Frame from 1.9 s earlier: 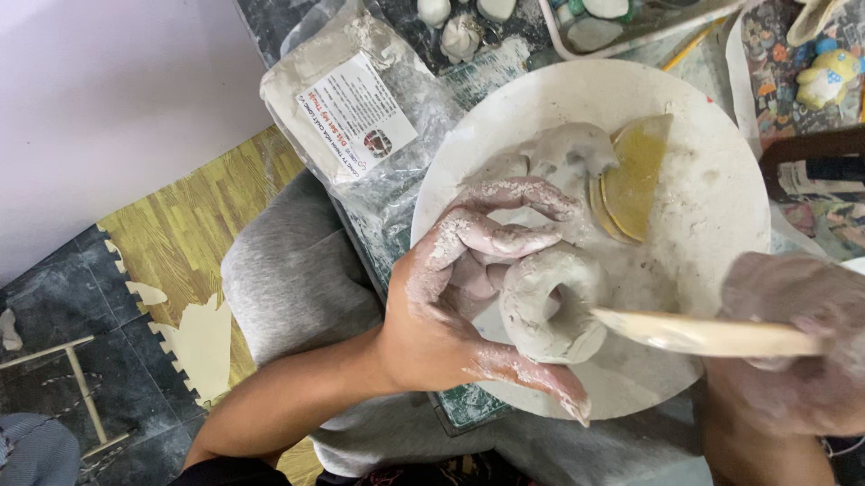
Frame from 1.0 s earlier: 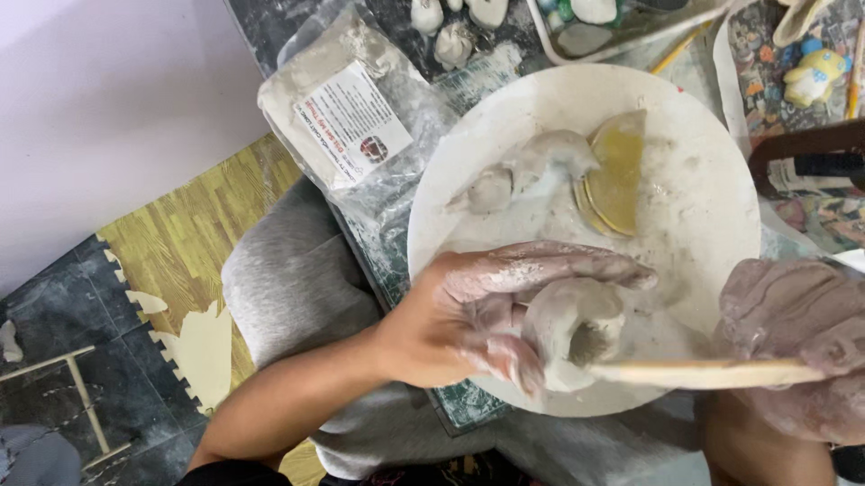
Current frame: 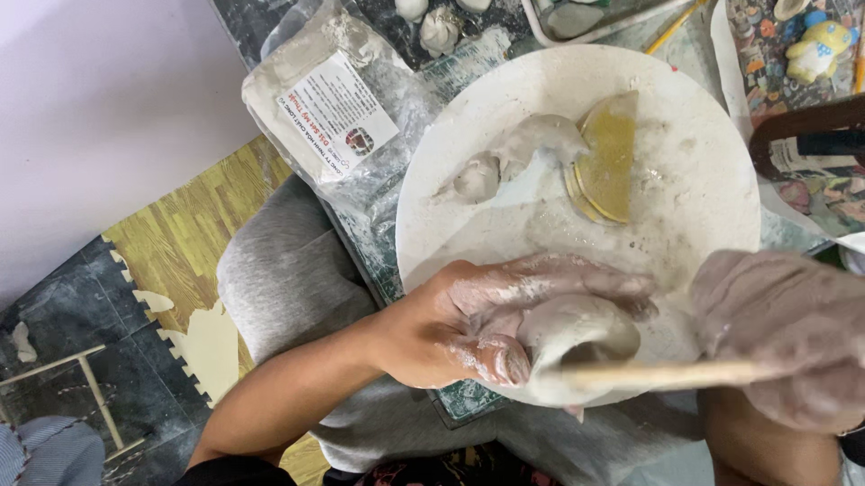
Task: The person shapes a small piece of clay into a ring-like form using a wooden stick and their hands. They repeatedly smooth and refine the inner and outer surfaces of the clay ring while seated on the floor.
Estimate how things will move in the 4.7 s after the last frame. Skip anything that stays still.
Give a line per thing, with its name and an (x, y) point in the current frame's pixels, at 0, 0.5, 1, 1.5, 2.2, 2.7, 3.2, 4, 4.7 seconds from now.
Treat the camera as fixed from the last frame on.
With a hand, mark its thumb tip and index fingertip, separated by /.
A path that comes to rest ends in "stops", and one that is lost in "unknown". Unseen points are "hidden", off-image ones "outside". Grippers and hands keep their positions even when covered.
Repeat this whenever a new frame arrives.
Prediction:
grey clay ring: (578, 347) (556, 318) (553, 317) (559, 305) (555, 306) (550, 315) (539, 343) (537, 337) (550, 295)
wooden modelling stick: (676, 375) (706, 342) (686, 373) (711, 337) (685, 336) (687, 384) (696, 379) (695, 336) (694, 346)
left hand: (522, 393)/(574, 306) (519, 414)/(557, 271) (522, 407)/(557, 274) (534, 393)/(568, 260) (533, 304)/(576, 274) (526, 285)/(570, 269) (540, 258)/(568, 369) (512, 274)/(555, 318) (506, 264)/(584, 262)
right hand: (729, 327)/(705, 314) (736, 315)/(770, 345) (723, 329)/(741, 392) (732, 311)/(748, 368) (754, 329)/(763, 362) (811, 402)/(791, 344) (784, 326)/(798, 354) (737, 297)/(742, 370) (785, 328)/(816, 413)

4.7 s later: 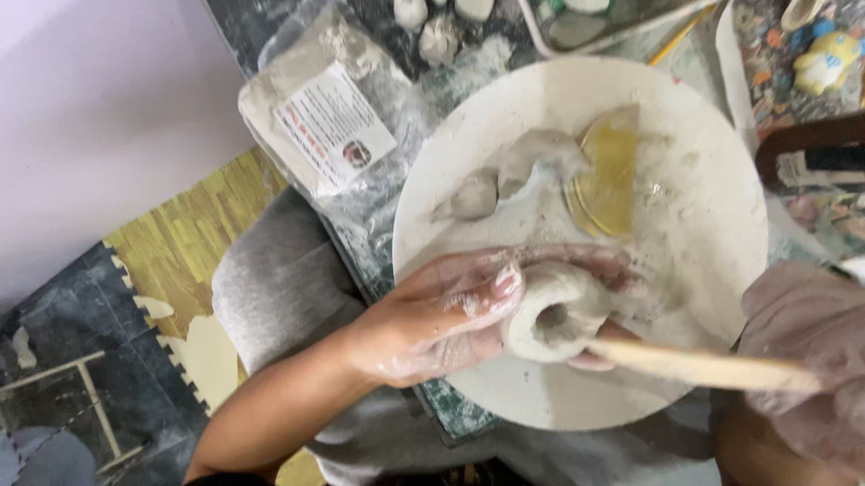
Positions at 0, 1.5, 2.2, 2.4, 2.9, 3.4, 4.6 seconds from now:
grey clay ring: (556, 313) (552, 353) (534, 333) (535, 346) (543, 323) (533, 311) (586, 288)
wooden modelling stick: (707, 369) (739, 346) (631, 201) stops
left hand: (510, 281)/(592, 277) (530, 298)/(582, 341) (522, 269)/(548, 334) (520, 276)/(561, 339) (514, 320)/(567, 282) (511, 298)/(566, 263) (579, 375)/(576, 223)
right hand: (806, 351)/(838, 444) (770, 372)/(792, 310) (594, 454)/(592, 333) (623, 446)/(604, 349) (615, 474)/(649, 344) (567, 431)/(574, 302) (829, 377)/(599, 303)

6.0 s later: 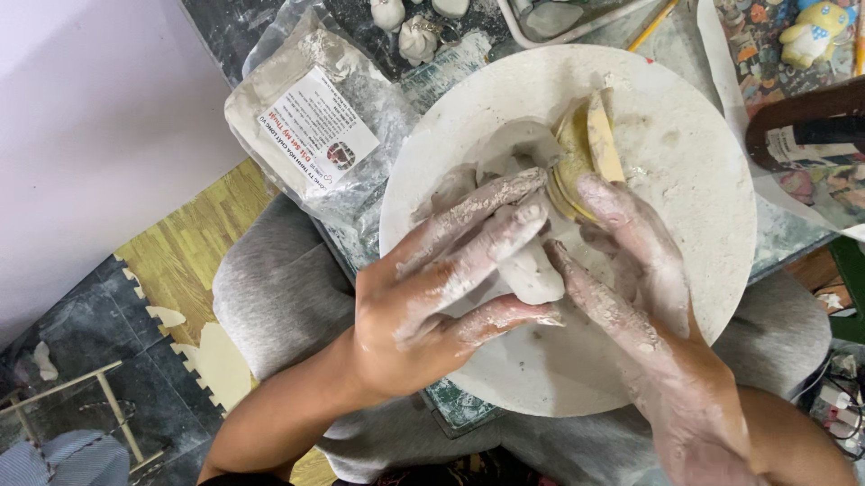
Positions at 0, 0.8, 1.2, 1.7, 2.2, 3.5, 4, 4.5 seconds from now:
grey clay ring: (528, 263) (512, 254) (507, 245) (506, 289) (520, 299) (500, 282) (513, 308) (520, 347)
wooden modelling stick: (607, 155) (607, 155) (607, 155) (673, 197) (832, 348) (810, 282) (751, 282) (704, 329)
left hand: (538, 326)/(519, 229) (540, 309)/(492, 196) (483, 321)/(471, 183) (450, 333)/(528, 224) (458, 331)/(540, 251) (428, 276)/(541, 229) (439, 322)/(546, 251) (451, 341)/(548, 309)
right hand: (574, 277)/(587, 186) (625, 247)/(663, 209) (625, 251)/(663, 217) (692, 218)/(723, 204) (724, 368)/(729, 325) (724, 345)/(697, 308) (744, 322)/(736, 346) (730, 318)/(745, 352)

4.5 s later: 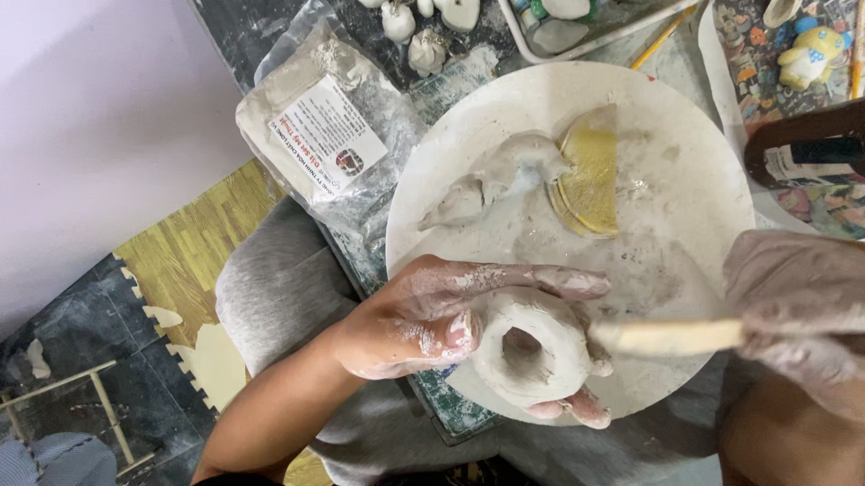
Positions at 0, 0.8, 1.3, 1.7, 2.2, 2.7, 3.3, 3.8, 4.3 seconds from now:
grey clay ring: (528, 347) (542, 279) (529, 296) (536, 302) (529, 291) (537, 292) (539, 296) (536, 280) (530, 300)
wooden modelling stick: (703, 335) (702, 329) (687, 315) (672, 335) (681, 316) (697, 338) (698, 331) (691, 319) (708, 335)
left hand: (461, 339)/(556, 310) (485, 280)/(546, 225) (491, 289)/(531, 261) (503, 289)/(543, 255) (491, 297)/(534, 239) (511, 310)/(529, 234) (518, 302)/(543, 252) (525, 306)/(539, 237) (486, 257)/(555, 256)
right hand: (728, 325)/(743, 359) (713, 303)/(730, 345) (664, 274)/(673, 342) (660, 266)/(660, 344) (706, 284)/(726, 353) (755, 312)/(712, 314) (773, 313)/(753, 305) (751, 308)/(720, 312) (740, 310)/(749, 341)

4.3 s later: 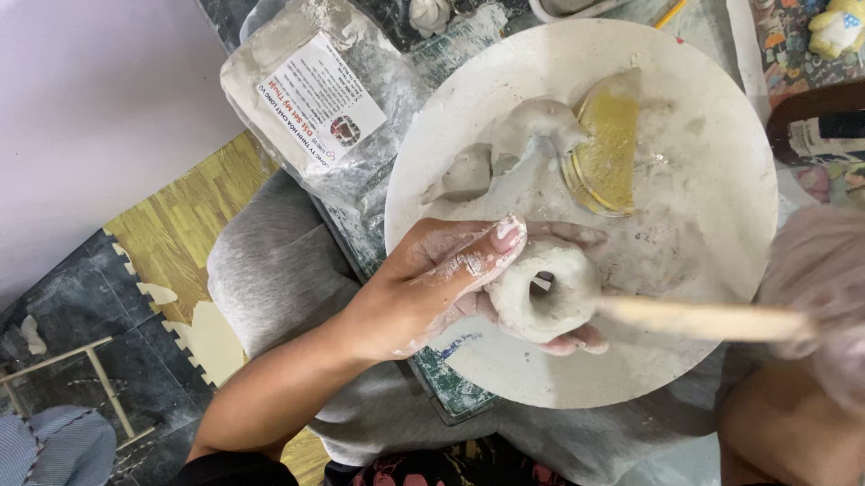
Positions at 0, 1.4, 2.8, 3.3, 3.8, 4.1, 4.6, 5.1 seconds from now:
grey clay ring: (543, 288) (517, 255) (534, 258) (539, 263) (551, 280) (543, 279) (540, 271) (538, 274)
wooden modelling stick: (714, 320) (739, 304) (707, 370) (700, 371) (700, 379) (703, 377) (693, 385) (703, 371)
left hand: (498, 241)/(570, 240) (559, 359)/(556, 189) (523, 296)/(521, 255) (512, 307)/(519, 281) (514, 319)/(521, 285) (494, 316)/(510, 313) (497, 309)/(511, 298) (491, 316)/(511, 308)
right hand: (747, 295)/(755, 326) (835, 319)/(790, 292) (748, 386)/(719, 361) (723, 399)/(710, 379) (697, 392)/(691, 362) (740, 401)/(721, 368) (736, 404)/(701, 378) (728, 378)/(713, 347)

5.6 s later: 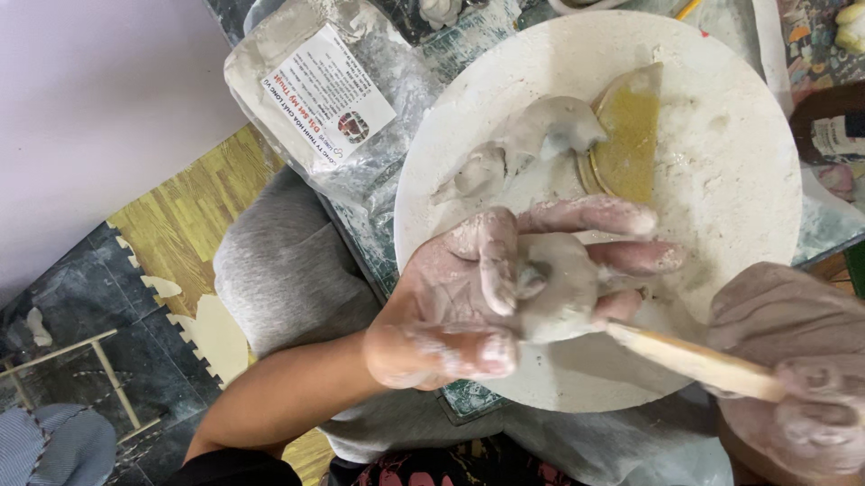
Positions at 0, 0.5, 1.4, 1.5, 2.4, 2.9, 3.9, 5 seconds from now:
grey clay ring: (549, 286) (537, 279) (538, 291) (539, 296) (535, 327) (548, 333) (544, 316) (549, 303)
wooden modelling stick: (714, 369) (703, 385) (706, 377) (711, 377) (718, 382) (699, 406) (712, 392) (701, 380)
left hand: (492, 361)/(512, 302) (527, 360)/(550, 222) (535, 375)/(556, 250) (539, 378)/(560, 253) (511, 420)/(543, 301) (524, 418)/(554, 306) (549, 407)/(562, 291) (580, 389)/(573, 297)
right hand: (759, 419)/(753, 381) (696, 397)/(667, 377) (738, 420)/(709, 383) (742, 423)/(717, 385) (783, 412)/(740, 381) (738, 403)/(689, 392) (731, 402)/(724, 376) (766, 411)/(739, 378)

